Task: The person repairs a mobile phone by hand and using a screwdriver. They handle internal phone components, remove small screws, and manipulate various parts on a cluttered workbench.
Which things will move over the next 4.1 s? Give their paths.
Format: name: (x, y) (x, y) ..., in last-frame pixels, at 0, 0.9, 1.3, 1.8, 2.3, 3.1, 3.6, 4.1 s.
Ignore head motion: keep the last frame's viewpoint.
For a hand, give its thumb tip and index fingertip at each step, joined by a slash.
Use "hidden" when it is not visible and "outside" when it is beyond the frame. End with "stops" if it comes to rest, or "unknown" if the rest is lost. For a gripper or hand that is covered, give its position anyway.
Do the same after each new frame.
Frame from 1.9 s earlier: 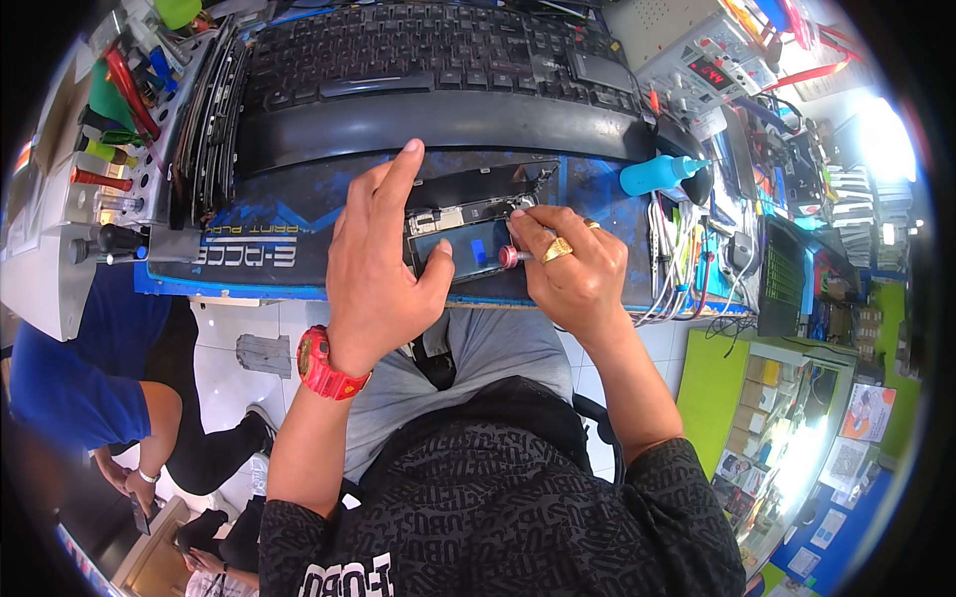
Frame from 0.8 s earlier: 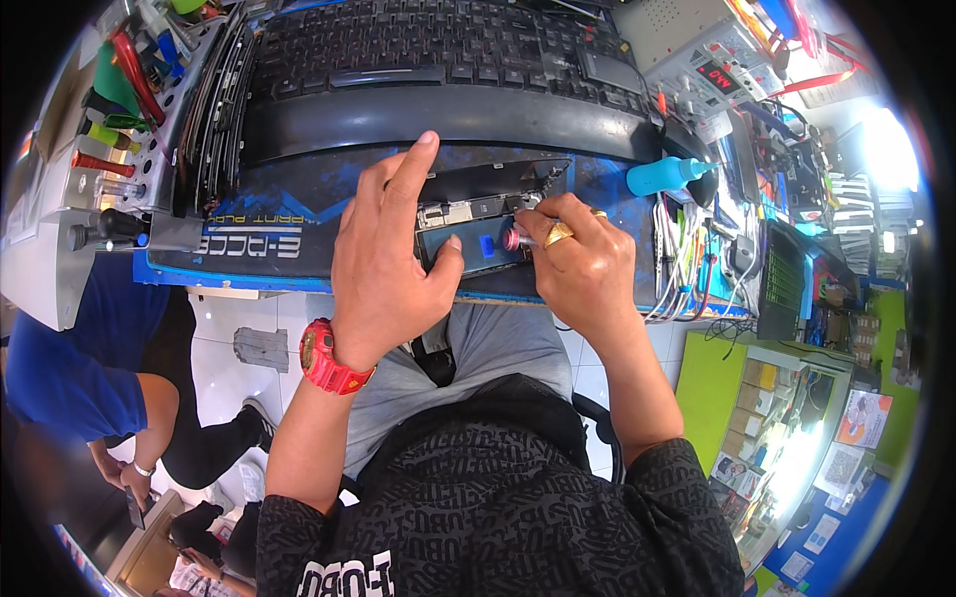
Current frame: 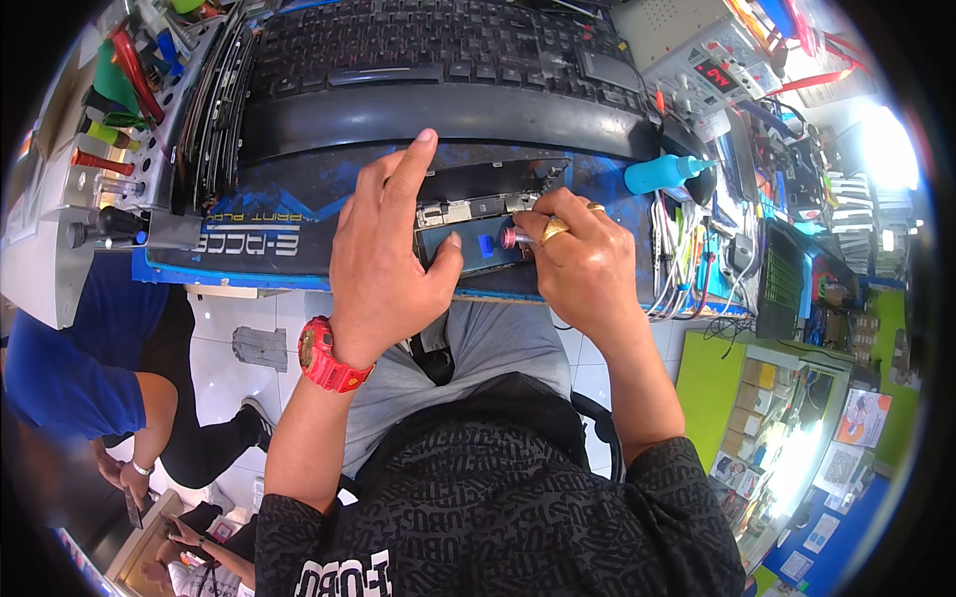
red-capped precision screwdriver: (514, 237) (514, 240) (518, 243) (669, 245) (662, 216) hidden hidden hidden
metal tweezers: hidden hidden hidden (667, 235) (667, 235) (667, 235) (672, 225) (647, 248)
left hand: (443, 236)/(431, 130) (434, 236)/(425, 133) (434, 235)/(425, 132) (440, 214)/(425, 136) (442, 203)/(455, 142) (457, 229)/(488, 209) unknown
right hand: (537, 239)/(523, 223) (545, 238)/(516, 206) (548, 237)/(523, 204) (674, 264)/(681, 255) (675, 229)/(678, 227) (652, 237)/(661, 233) (658, 231)/(665, 230) (634, 268)/(637, 247)

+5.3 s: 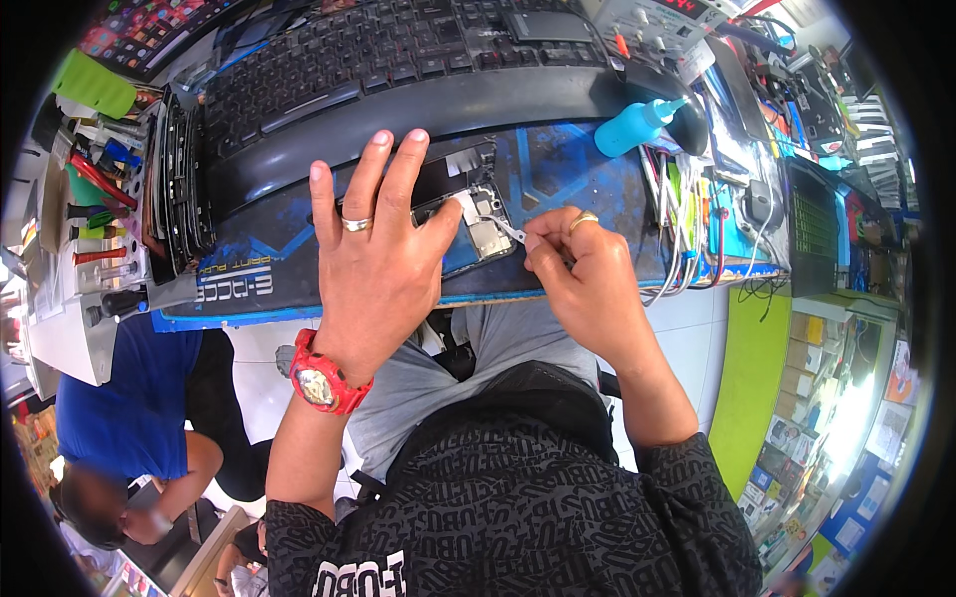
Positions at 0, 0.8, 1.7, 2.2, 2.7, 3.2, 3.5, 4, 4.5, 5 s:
metal tweezers: (518, 236) (518, 236) (517, 236) (520, 238) (517, 237) (518, 238) (518, 239) (515, 239) (518, 237) (539, 240)
right hand: (536, 241)/(533, 237) (533, 239)/(533, 234) (536, 240)/(535, 236) (538, 244)/(537, 238) (537, 243)/(533, 235) (537, 243)/(533, 237) (538, 245)/(534, 236) (532, 247)/(529, 237) (533, 246)/(529, 237) (554, 255)/(554, 241)

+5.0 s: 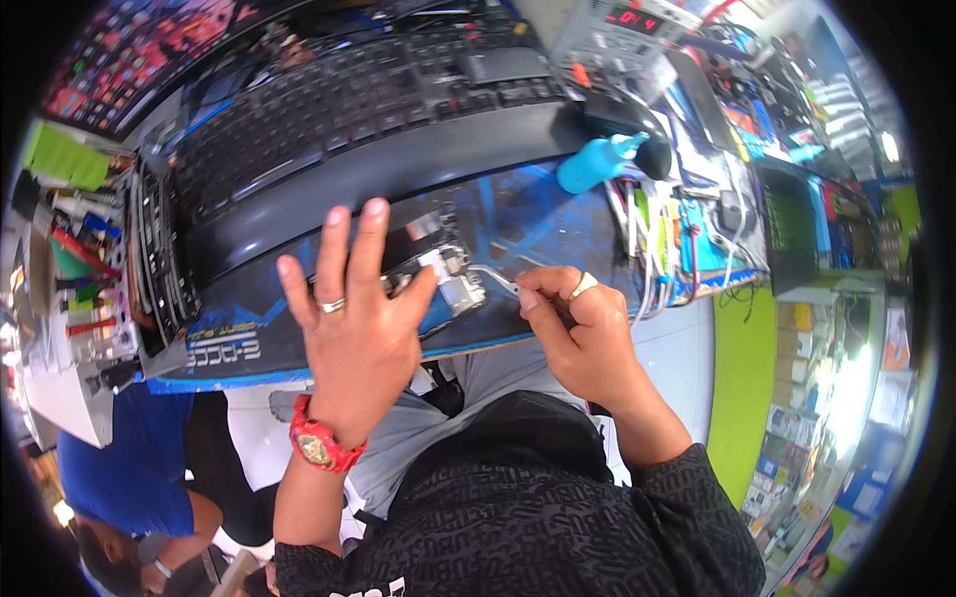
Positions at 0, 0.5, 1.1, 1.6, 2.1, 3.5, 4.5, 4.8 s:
metal tweezers: (509, 287) (605, 239) (605, 257) stops
blue-capped silver screwdriver: hidden hidden (646, 254) (642, 249) (643, 253) (644, 266) (635, 225) (645, 230)
left hand: (399, 294)/(423, 279) (382, 288)/(415, 270) (370, 289)/(409, 269) (371, 291)/(412, 269) (373, 288)/(414, 267) stops
right hand: (526, 299)/(525, 285) (609, 264)/(611, 261) (647, 262)/(654, 262) (648, 264)/(652, 260) (652, 267)/(657, 256) (630, 268)/(667, 239) (622, 226)/(629, 210) (630, 228)/(641, 212)

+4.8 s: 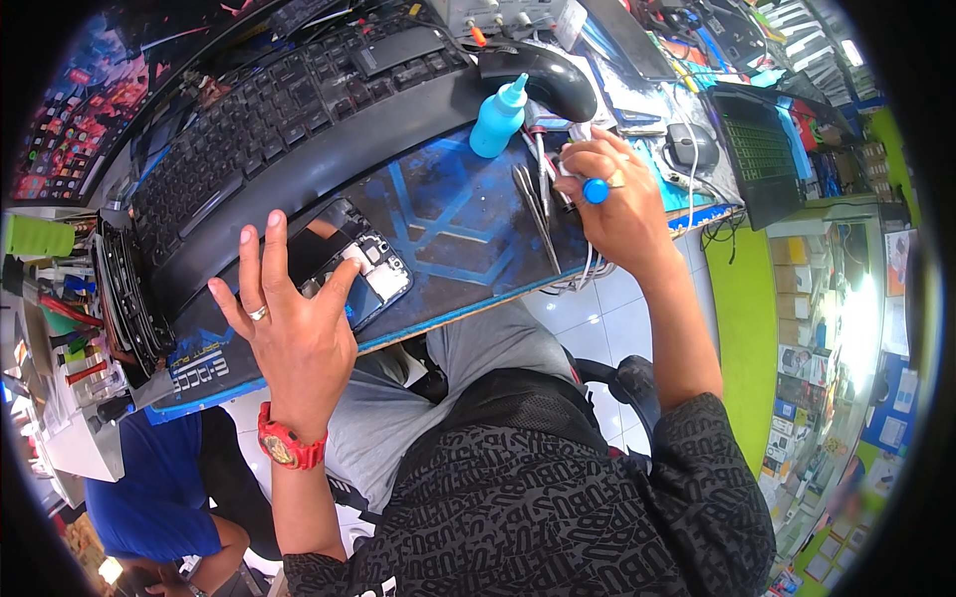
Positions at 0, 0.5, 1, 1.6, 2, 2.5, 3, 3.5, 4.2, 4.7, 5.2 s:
blue-capped silver screwdriver: (580, 181) (583, 198) (569, 197) (559, 191) (551, 203) (455, 216) (450, 216) (450, 215) (453, 216) (394, 248) (447, 208)
right hand: (564, 181)/(569, 162) (562, 204)/(612, 170) (542, 202)/(600, 158) (531, 195)/(589, 148) (512, 211)/(583, 142) (409, 226)/(430, 210) (405, 224)/(424, 217) (413, 223)/(452, 172) (408, 224)/(427, 223) (362, 260)/(345, 186) (414, 221)/(449, 137)

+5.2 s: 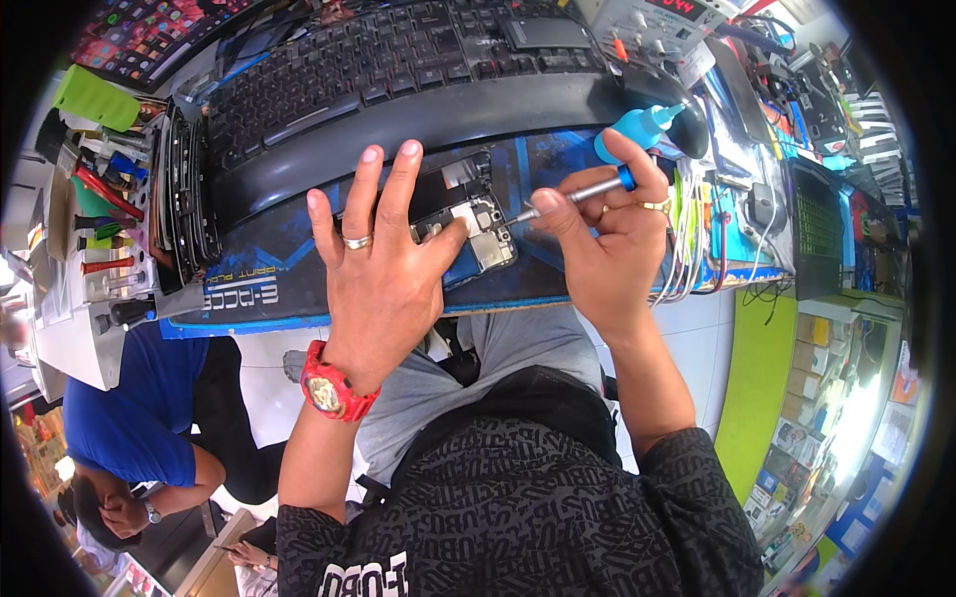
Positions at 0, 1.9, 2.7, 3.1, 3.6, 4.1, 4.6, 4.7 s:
blue-capped silver screwdriver: (572, 197) (565, 202) (565, 203) (561, 210) (546, 213) (528, 217) (509, 221) (506, 221)
right hand: (536, 200)/(591, 133) (535, 197)/(586, 149) (533, 201)/(585, 150) (517, 209)/(567, 156) (490, 236)/(477, 164) (489, 233)/(469, 160) (493, 233)/(484, 147) (498, 232)/(484, 150)

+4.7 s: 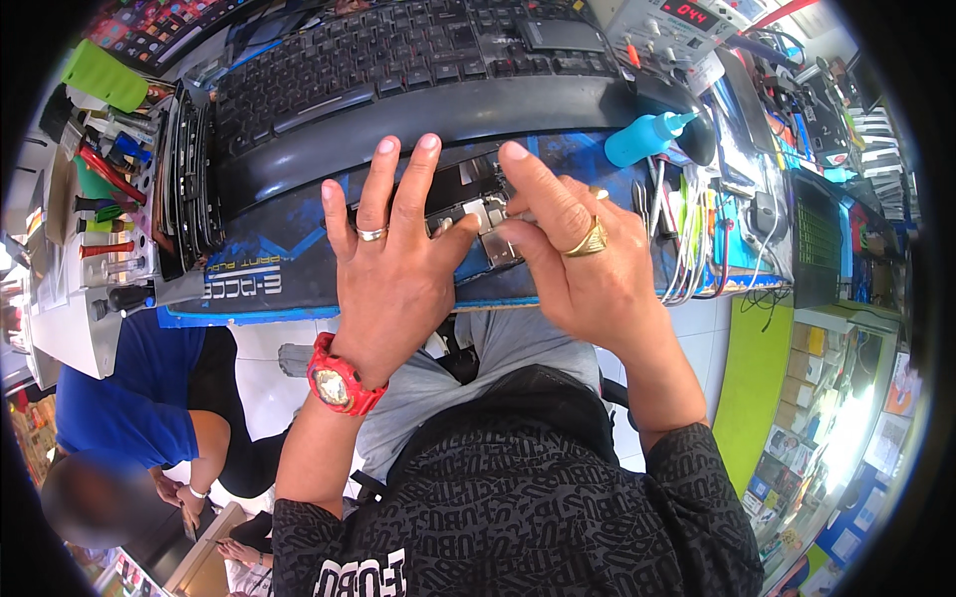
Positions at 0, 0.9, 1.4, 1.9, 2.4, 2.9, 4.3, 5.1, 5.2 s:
red-capped precision screwdriver: hidden hidden hidden hidden (653, 193) (653, 193) (693, 231) (666, 183) (664, 182)
blue-capped silver screwdriver: (520, 218) (521, 215) (516, 216) (680, 227) (670, 223) (666, 212) hidden hidden hidden
left hand: (442, 235)/(464, 230) (446, 236)/(462, 233) (446, 235)/(461, 234) (435, 239)/(465, 223) (432, 238)/(421, 179) (425, 259)/(384, 191) (435, 264)/(405, 247) (435, 262)/(402, 259) unknown
right hand: (510, 228)/(502, 146) (519, 224)/(498, 141) (520, 224)/(486, 147) (677, 238)/(712, 226) (678, 250)/(687, 252) (673, 225)/(681, 217) (697, 227)/(741, 187) (643, 189)/(703, 145) (641, 188)/(700, 142)

